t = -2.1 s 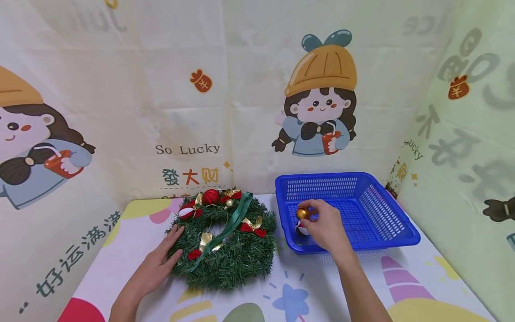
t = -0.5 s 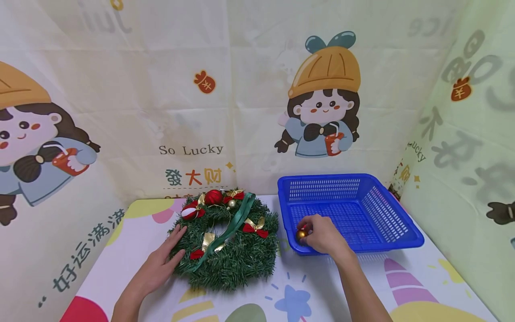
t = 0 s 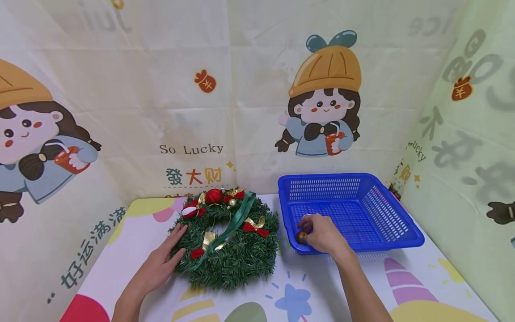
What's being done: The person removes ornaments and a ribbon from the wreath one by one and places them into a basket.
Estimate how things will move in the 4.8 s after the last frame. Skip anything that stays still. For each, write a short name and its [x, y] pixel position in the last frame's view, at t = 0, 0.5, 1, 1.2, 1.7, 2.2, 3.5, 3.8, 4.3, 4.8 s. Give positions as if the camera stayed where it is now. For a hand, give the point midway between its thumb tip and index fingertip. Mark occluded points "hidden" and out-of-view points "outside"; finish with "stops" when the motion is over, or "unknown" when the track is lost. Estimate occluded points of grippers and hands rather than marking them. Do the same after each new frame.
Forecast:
right hand: [303, 237] [302, 237] [303, 236] [301, 235] [299, 225] [293, 213] [263, 209] [251, 208] [242, 206] [235, 204]

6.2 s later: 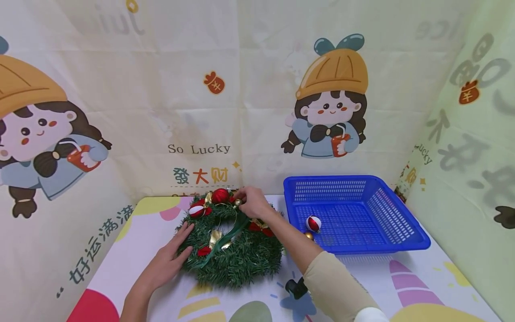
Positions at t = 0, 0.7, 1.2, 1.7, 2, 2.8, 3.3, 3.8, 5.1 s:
small pale gold ball ornament: [237, 203] [237, 203] [238, 200] [241, 197] [242, 196] [248, 195] [252, 195] [259, 197] [296, 204]
right hand: [236, 204] [234, 204] [235, 200] [236, 198] [238, 197] [246, 196] [249, 196] [258, 198] [296, 205]

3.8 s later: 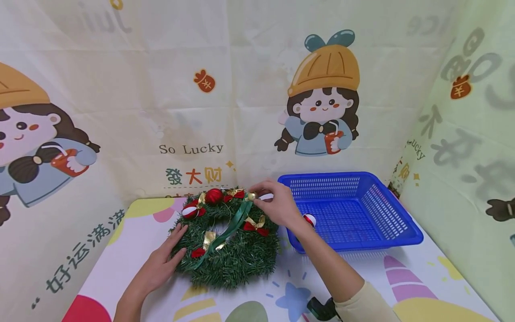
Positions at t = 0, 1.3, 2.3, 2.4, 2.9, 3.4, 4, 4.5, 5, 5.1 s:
small pale gold ball ornament: [251, 197] [288, 203] [308, 206] [310, 207] [314, 214] [316, 227] [317, 236] [315, 241] stops
right hand: [250, 197] [289, 204] [310, 207] [311, 208] [316, 217] [317, 230] [318, 238] stops

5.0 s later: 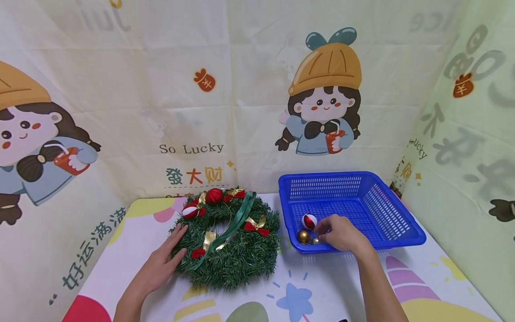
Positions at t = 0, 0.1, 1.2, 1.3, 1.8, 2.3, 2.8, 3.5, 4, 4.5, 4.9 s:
right hand: [319, 240] [318, 240] [314, 228] [313, 225] [304, 211] [281, 201] [257, 189] [234, 185] [223, 188] [217, 188] [216, 189]

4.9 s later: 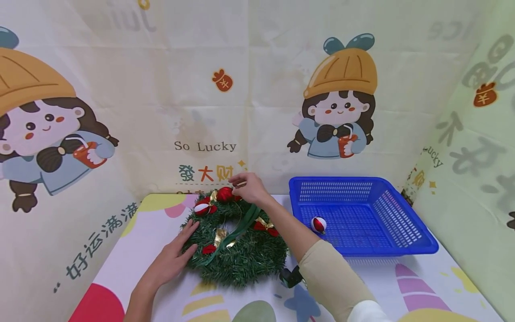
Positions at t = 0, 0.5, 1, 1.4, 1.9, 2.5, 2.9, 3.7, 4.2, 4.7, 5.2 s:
red ball ornament: [224, 194] [224, 194] [224, 193] [224, 194] [224, 194] [225, 189] [229, 185] [240, 184] [248, 185] [258, 189] [271, 192]
right hand: [228, 188] [226, 189] [225, 191] [223, 193] [223, 193] [223, 188] [228, 184] [240, 182] [248, 183] [258, 188] [272, 191]

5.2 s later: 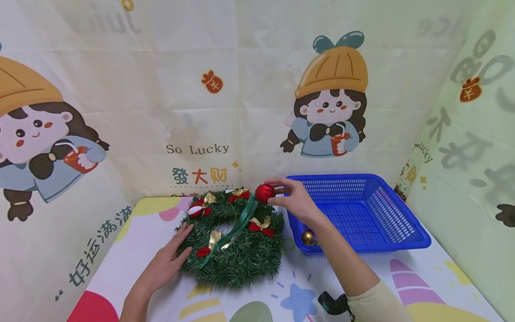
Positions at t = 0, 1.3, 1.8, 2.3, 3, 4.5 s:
red ball ornament: [265, 193] [308, 210] [312, 217] [311, 226] [311, 228] [322, 238]
right hand: [265, 192] [312, 209] [313, 216] [311, 228] [311, 231] [308, 222]

